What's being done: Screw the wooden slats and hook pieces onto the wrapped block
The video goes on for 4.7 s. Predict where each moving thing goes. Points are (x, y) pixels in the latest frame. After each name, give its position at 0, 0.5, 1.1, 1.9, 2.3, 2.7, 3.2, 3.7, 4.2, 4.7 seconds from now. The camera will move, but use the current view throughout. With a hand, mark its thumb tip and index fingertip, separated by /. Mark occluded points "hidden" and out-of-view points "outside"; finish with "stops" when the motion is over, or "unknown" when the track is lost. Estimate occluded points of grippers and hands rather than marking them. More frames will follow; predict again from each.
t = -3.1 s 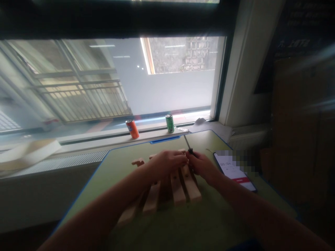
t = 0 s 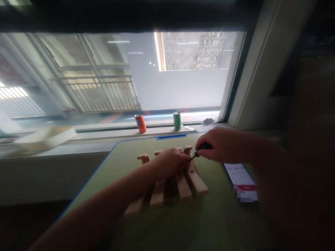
black-handled screwdriver: (197, 153) (195, 152) (196, 148) (201, 148) (192, 145) (197, 146) (195, 151) (197, 146) (196, 149) (200, 147)
right hand: (203, 153)/(200, 158) (190, 149)/(195, 147) (193, 147)/(197, 143) (199, 141)/(199, 143) (195, 143)/(186, 136) (196, 140)/(198, 137) (192, 145)/(206, 146) (200, 143)/(202, 143) (197, 143)/(197, 139) (210, 141)/(207, 142)

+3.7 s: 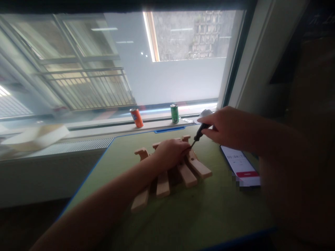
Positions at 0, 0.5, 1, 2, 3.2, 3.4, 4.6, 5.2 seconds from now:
black-handled screwdriver: (198, 136) (197, 139) (201, 137) (188, 134) (186, 134) (184, 128) (190, 134) (190, 131)
left hand: (189, 150)/(189, 150) (188, 150)/(190, 151) (187, 149)/(189, 151) (186, 147)/(185, 151) (186, 146)/(187, 149) (187, 147)/(187, 149) (188, 129)/(188, 128) (193, 136)/(189, 134)
right hand: (201, 132)/(203, 133) (198, 132)/(197, 129) (212, 130)/(208, 132) (187, 114)/(199, 128) (180, 112)/(190, 123) (183, 115)/(182, 119) (190, 125)/(183, 123) (189, 128)/(187, 126)

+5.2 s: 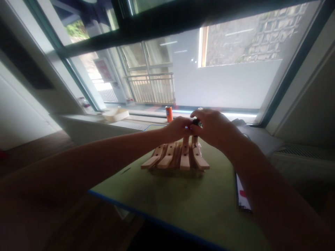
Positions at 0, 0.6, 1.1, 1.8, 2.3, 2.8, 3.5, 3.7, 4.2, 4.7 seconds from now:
right hand: (193, 126)/(193, 124) (191, 127)/(195, 128) (192, 125)/(194, 126) (192, 126)/(191, 123) (191, 129)/(191, 129) (190, 126)/(198, 128) (189, 129)/(192, 130) (190, 127)/(195, 131) (190, 129)/(191, 129) (191, 128)/(192, 128)

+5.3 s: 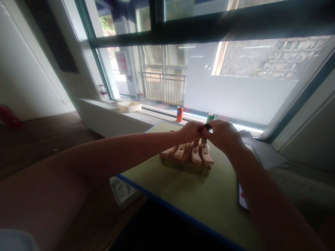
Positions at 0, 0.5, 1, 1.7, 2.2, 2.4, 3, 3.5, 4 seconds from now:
left hand: (207, 136)/(204, 135) (208, 136)/(206, 136) (210, 136)/(212, 136) (210, 140)/(212, 135) (212, 136)/(213, 134) (211, 136)/(213, 135) (211, 139)/(211, 137) (208, 137)/(210, 137) (212, 137)/(213, 135)
right hand: (205, 129)/(209, 130) (207, 128)/(209, 131) (208, 127)/(212, 130) (206, 128)/(213, 132) (208, 128)/(217, 133) (208, 128)/(210, 127) (209, 127)/(212, 132) (212, 128)/(210, 129) (206, 127)/(214, 130)

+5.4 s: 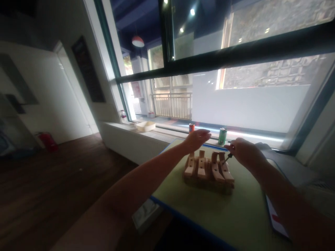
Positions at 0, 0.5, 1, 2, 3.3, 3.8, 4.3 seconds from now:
black-handled screwdriver: (229, 156) (234, 154) (240, 151) (234, 163) (231, 157) (234, 157) (235, 158)
left hand: (209, 136)/(210, 134) (164, 181)/(159, 178) (170, 159)/(172, 160) (223, 159)/(225, 160) (216, 154)/(217, 156) (215, 154)/(217, 156) (220, 169)/(224, 173)

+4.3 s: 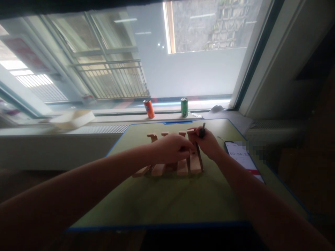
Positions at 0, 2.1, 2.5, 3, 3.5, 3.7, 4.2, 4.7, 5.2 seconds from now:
black-handled screwdriver: (202, 132) (205, 132) (213, 126) (204, 119) (195, 126) (197, 125) stops
wooden slat and hook assembly: (171, 158) (177, 155) (172, 158) stops
right hand: (192, 135)/(194, 135) (196, 137)/(195, 133) (224, 124)/(218, 121) (207, 113)/(203, 100) (195, 124)/(194, 107) (200, 122)/(197, 107) (200, 123)/(196, 113) stops

